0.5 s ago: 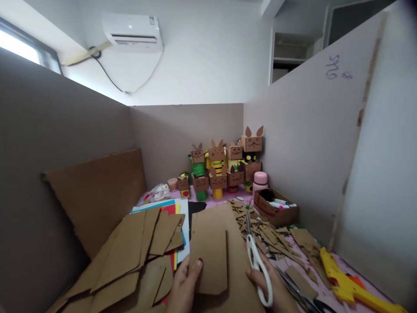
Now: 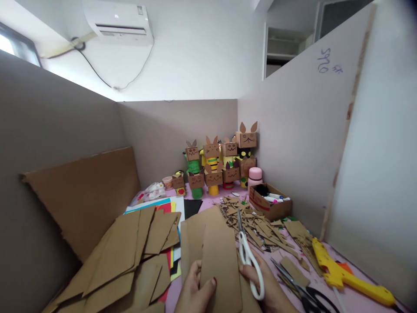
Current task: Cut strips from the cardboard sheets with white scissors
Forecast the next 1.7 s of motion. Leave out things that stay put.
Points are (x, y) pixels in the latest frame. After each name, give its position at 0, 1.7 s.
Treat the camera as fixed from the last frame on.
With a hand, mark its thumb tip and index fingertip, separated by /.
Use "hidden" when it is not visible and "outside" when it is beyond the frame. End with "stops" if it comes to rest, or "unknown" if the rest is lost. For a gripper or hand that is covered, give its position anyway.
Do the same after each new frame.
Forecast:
large cardboard sheet: (195, 239) (217, 290)
small cardboard piece: (220, 265) (209, 256)
left hand: (217, 276)/(213, 265) (198, 259)/(192, 248)

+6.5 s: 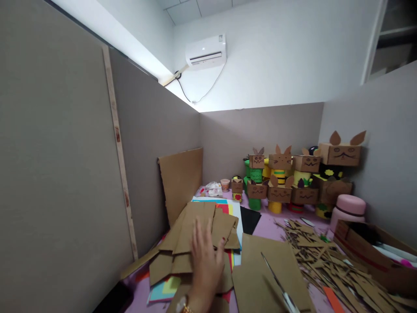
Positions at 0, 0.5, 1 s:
long cardboard strip: (203, 223) (196, 227) (246, 239)
left hand: (217, 239)/(207, 224) (195, 239)/(181, 230) (227, 240)/(228, 244)

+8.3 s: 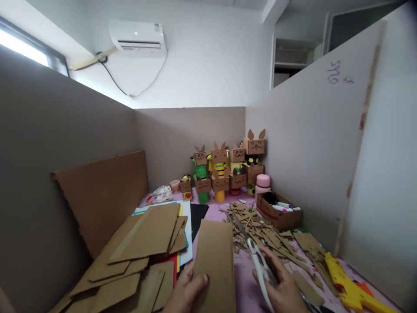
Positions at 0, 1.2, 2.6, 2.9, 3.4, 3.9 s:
white scissors: (254, 252) (238, 268) (251, 270) (240, 268) (244, 281) (252, 300)
long cardboard strip: (215, 268) (209, 267) (201, 273) (202, 273) (238, 290) (235, 258)
left hand: (208, 275)/(207, 258) (200, 285)/(200, 250) (190, 253)/(198, 252) (196, 267)/(189, 247) (233, 306)/(234, 277) (207, 260)/(202, 253)
right hand: (257, 273)/(255, 248) (261, 279)/(246, 261) (252, 277)/(248, 256) (251, 284)/(245, 267) (250, 275)/(242, 272) (272, 248)/(274, 247)

